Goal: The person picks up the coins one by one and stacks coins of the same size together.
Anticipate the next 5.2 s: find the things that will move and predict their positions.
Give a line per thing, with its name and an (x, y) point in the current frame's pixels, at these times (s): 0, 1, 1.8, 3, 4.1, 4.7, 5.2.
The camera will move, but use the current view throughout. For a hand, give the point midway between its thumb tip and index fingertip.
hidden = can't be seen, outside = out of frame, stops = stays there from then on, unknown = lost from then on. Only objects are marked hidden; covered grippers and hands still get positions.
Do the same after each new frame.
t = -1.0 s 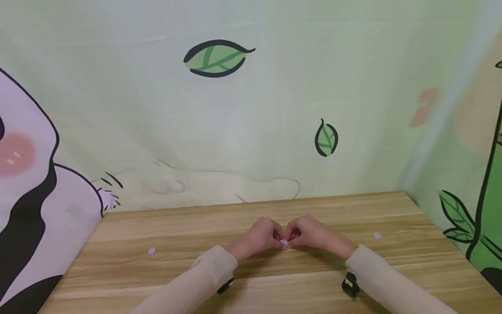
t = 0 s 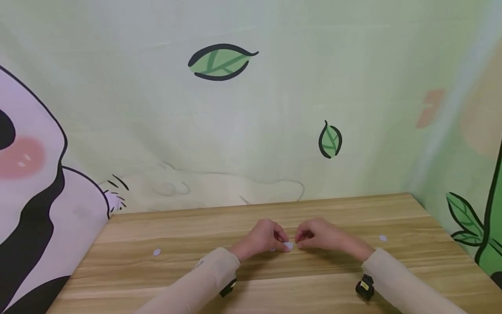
right hand: (291, 236) (328, 227) (352, 228) (370, 232) (367, 231) (368, 230) (367, 225)

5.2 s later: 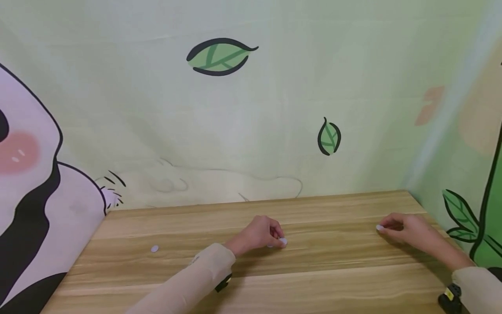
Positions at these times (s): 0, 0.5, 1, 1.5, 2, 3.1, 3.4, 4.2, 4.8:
small silver coin: (380, 228) (377, 229) (372, 228) (362, 228) (353, 229) (329, 232) (335, 230) (359, 224) (349, 224)
right hand: (365, 222) (362, 223) (358, 222) (349, 223) (342, 224) (318, 226) (326, 224) (347, 220) (338, 220)

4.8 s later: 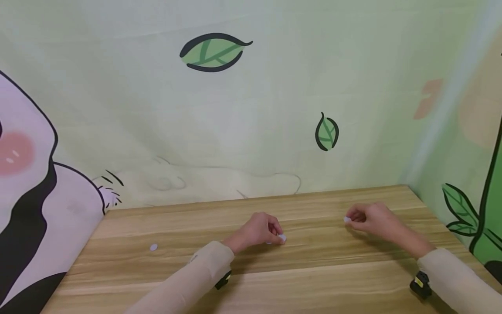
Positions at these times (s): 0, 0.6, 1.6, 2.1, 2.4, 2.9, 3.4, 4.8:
small silver coin: (347, 220) (342, 222) (318, 226) (308, 232) (302, 237) stops
left hand: (277, 233) (277, 233) (277, 233) (277, 232) (277, 232) (277, 233) (278, 232) (175, 223)
right hand: (337, 216) (331, 218) (310, 222) (300, 227) (295, 231) stops

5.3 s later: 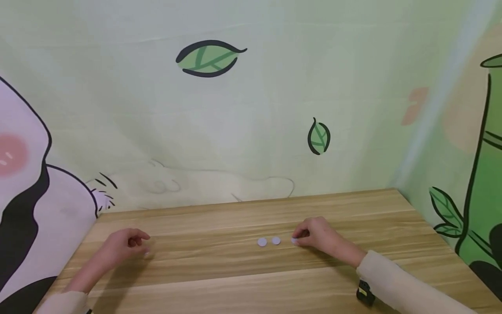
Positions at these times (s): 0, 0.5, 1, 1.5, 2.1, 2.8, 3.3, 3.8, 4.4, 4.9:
small silver coin: (147, 251) (147, 251) (148, 252) (150, 253) (150, 253) (151, 253) (152, 252) (154, 247) (165, 240) (177, 238)
left hand: (156, 237) (152, 245) (154, 245) (155, 247) (158, 246) (158, 246) (160, 245) (160, 240) (171, 233) (183, 232)

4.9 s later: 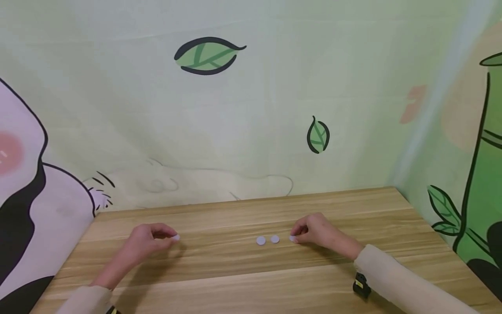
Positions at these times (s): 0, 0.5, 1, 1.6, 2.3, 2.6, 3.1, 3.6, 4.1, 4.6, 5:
small silver coin: (176, 237) (184, 231) (198, 227) (222, 225) (237, 227) (249, 229) (267, 232) (278, 233) (281, 235) (287, 235) (289, 236)
left hand: (181, 231) (188, 225) (201, 222) (223, 221) (236, 223) (247, 226) (263, 228) (274, 228) (276, 230) (282, 230) (283, 231)

